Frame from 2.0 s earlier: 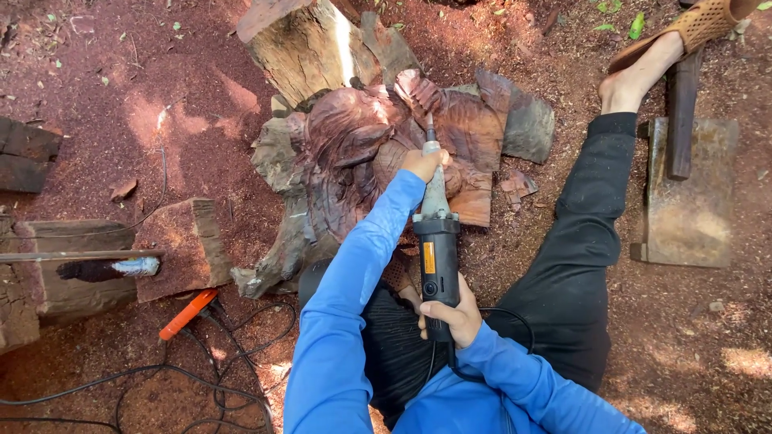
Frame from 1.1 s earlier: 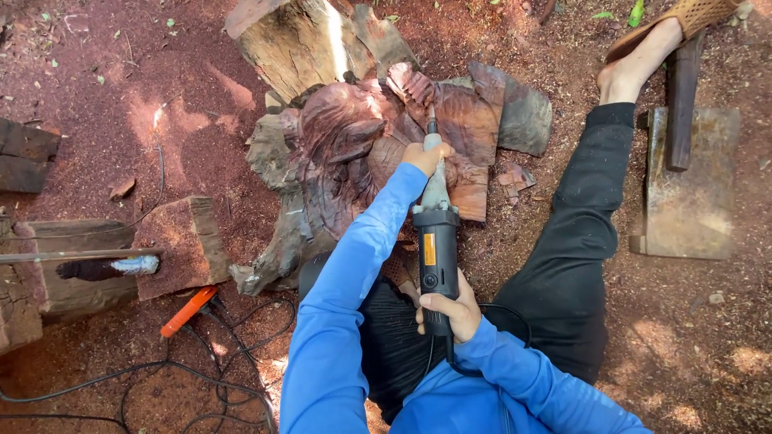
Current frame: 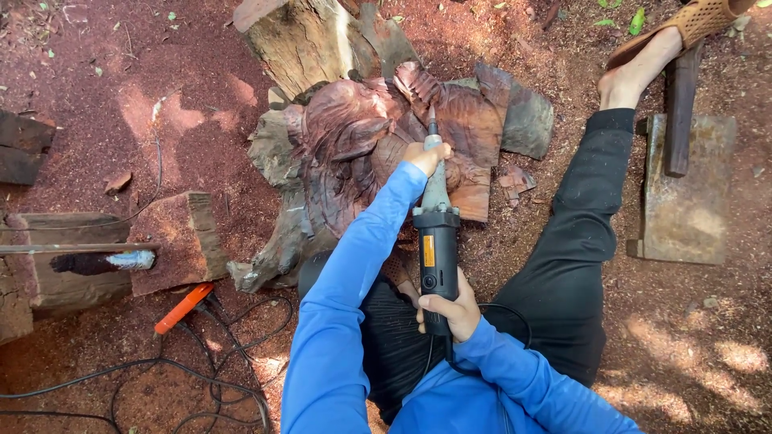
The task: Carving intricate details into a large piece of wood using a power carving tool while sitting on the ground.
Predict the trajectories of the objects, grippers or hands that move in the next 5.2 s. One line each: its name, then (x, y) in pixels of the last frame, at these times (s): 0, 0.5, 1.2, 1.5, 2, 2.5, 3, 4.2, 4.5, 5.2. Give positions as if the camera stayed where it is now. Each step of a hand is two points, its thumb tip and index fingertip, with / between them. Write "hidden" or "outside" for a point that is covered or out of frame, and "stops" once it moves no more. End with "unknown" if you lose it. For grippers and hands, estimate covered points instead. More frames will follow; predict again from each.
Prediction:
black and silver die grinder: (437, 223) (433, 225) (439, 218) (446, 218) (553, 200) (558, 151) (562, 134) (562, 129) stops
left hand: (452, 146)/(442, 154) (456, 154)/(445, 159) (454, 139)/(442, 146) (460, 141)/(448, 147) (495, 139)/(502, 135) (486, 117)/(489, 110) (483, 114)/(486, 104) (484, 110)/(488, 100) stops
right hand: (422, 300)/(431, 276) (419, 301)/(429, 273) (426, 293)/(432, 273) (439, 297)/(445, 276) (607, 273)/(594, 205) (641, 203)/(601, 143) (668, 165)/(615, 118) (668, 160)/(615, 113) (666, 159)/(613, 112) (665, 157)/(608, 109)

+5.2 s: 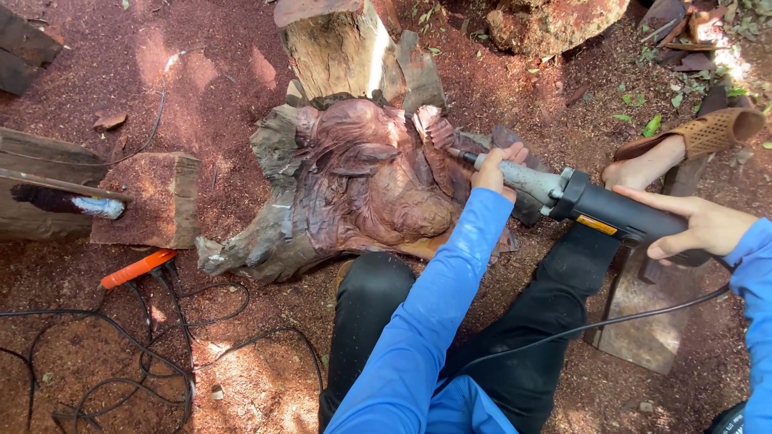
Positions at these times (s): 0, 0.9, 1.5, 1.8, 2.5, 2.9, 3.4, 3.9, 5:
black and silver die grinder: (573, 197) (548, 203) (540, 205) (539, 205) (536, 208) (510, 226) (496, 229) (487, 243) (485, 246)
left hand: (504, 152)/(509, 144) (485, 150)/(491, 150) (478, 150)/(493, 142) (476, 151)/(493, 142) (478, 151)/(490, 146) (481, 150)/(480, 152) (480, 154)/(472, 159) (482, 169)/(479, 169) (490, 174)/(490, 171)
right hand: (659, 257)/(619, 194) (621, 281)/(599, 209) (612, 282)/(590, 209) (611, 281)/(587, 208) (601, 285)/(584, 215) (536, 321)/(552, 250) (508, 316)/(526, 252) (490, 329)/(516, 269) (485, 328)/(513, 273)

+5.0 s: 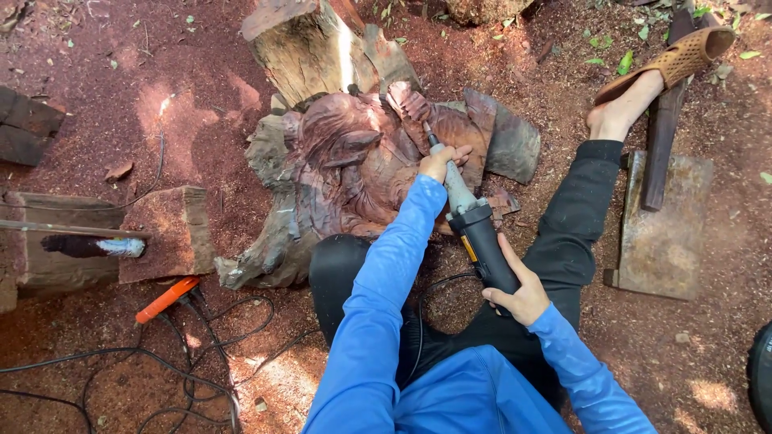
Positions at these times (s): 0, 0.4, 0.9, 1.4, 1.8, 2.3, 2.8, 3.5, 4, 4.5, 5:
black and silver die grinder: (470, 218) (470, 219) (470, 219) (471, 222) (466, 218) (458, 206) (460, 202) (454, 200) (452, 201) (466, 207) (460, 210)
left hand: (461, 152)/(461, 150) (459, 153)/(463, 151) (461, 153)/(465, 151) (458, 156)/(463, 148) (442, 149)/(445, 148) (457, 144)/(450, 149) (450, 138)/(445, 148) (445, 137)/(438, 147) (448, 138)/(440, 144) (448, 145)/(447, 155) (443, 150)/(445, 154)
right hand: (484, 294)/(500, 236) (481, 293)/(498, 238) (475, 290)/(494, 238) (478, 291)/(494, 238) (486, 289)/(495, 230) (464, 273)/(485, 215) (469, 272)/(488, 223) (465, 273)/(480, 223) (456, 275)/(473, 228) (473, 281)/(488, 231) (475, 286)/(482, 237)

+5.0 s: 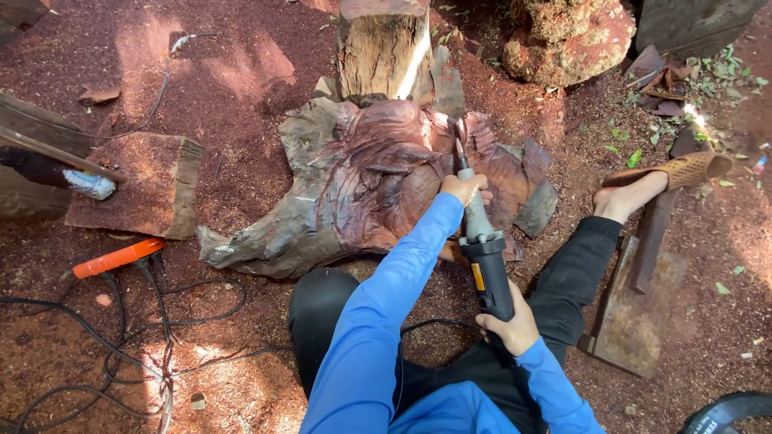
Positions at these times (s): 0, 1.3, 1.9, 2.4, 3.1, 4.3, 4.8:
black and silver die grinder: (482, 242) (508, 256) (529, 248) (534, 253) (524, 264) (518, 257) (523, 256)
left hand: (483, 182)/(479, 185) (494, 190)/(493, 196) (520, 182)/(490, 191) (513, 187)/(503, 196) (516, 195)/(509, 202) (506, 191)/(505, 195) (504, 193)/(504, 197)
right hand: (481, 319)/(496, 273) (520, 339)/(531, 290) (541, 315)/(559, 265) (550, 323)/(564, 270) (525, 328)/(548, 282) (527, 324)/(542, 278) (539, 331)/(548, 285)

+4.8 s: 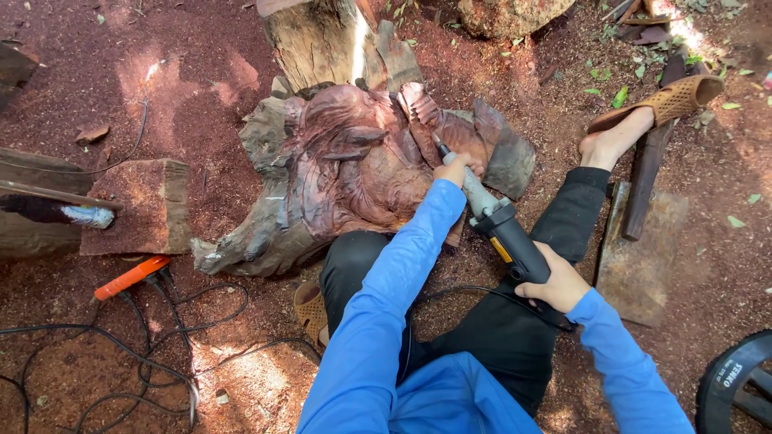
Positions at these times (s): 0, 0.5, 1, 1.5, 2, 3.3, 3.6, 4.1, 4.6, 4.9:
black and silver die grinder: (496, 219) (492, 214) (491, 212) (494, 211) (494, 212) (507, 197) (510, 192) (508, 192) stops
left hand: (471, 159)/(474, 163) (462, 152)/(463, 157) (461, 151)/(462, 156) (463, 151)/(465, 155) (462, 152)/(461, 158) (461, 145)/(461, 140) (460, 143)/(465, 137) stops
right hand: (514, 291)/(522, 245) (517, 281)/(526, 225) (519, 278)/(525, 221) (522, 278)/(527, 219) (525, 280)/(527, 219) (561, 270)/(546, 203) (572, 266)/(551, 197) (567, 267)/(552, 197) (560, 271)/(548, 201) (551, 273)/(543, 203)

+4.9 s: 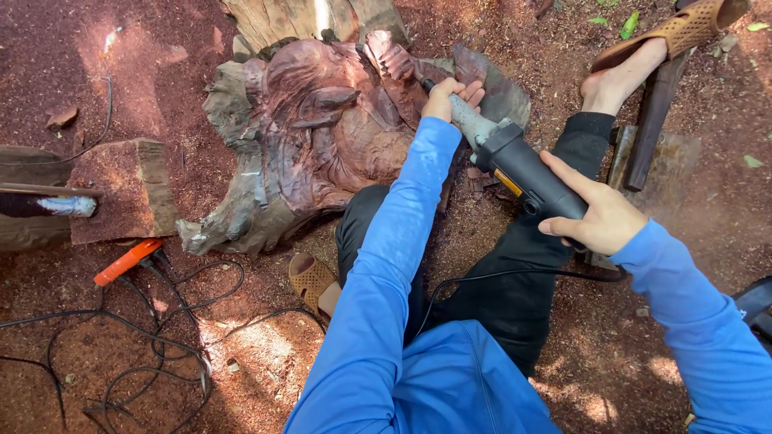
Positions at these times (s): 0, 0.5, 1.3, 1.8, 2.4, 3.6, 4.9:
black and silver die grinder: (501, 148) (491, 154) (494, 159) (506, 143) (505, 142) (498, 150) (453, 175)
left hand: (454, 86)/(462, 82) (456, 84)/(456, 88) (455, 88)/(451, 96) (450, 90)/(456, 84) (451, 89)/(457, 88) (456, 87)/(459, 88) (455, 91)/(453, 94)
right hand: (550, 233)/(541, 156) (524, 231)/(532, 166) (529, 235)/(535, 168) (572, 224)/(551, 148) (570, 220)/(548, 143) (539, 236)/(536, 158) (449, 259)/(481, 200)

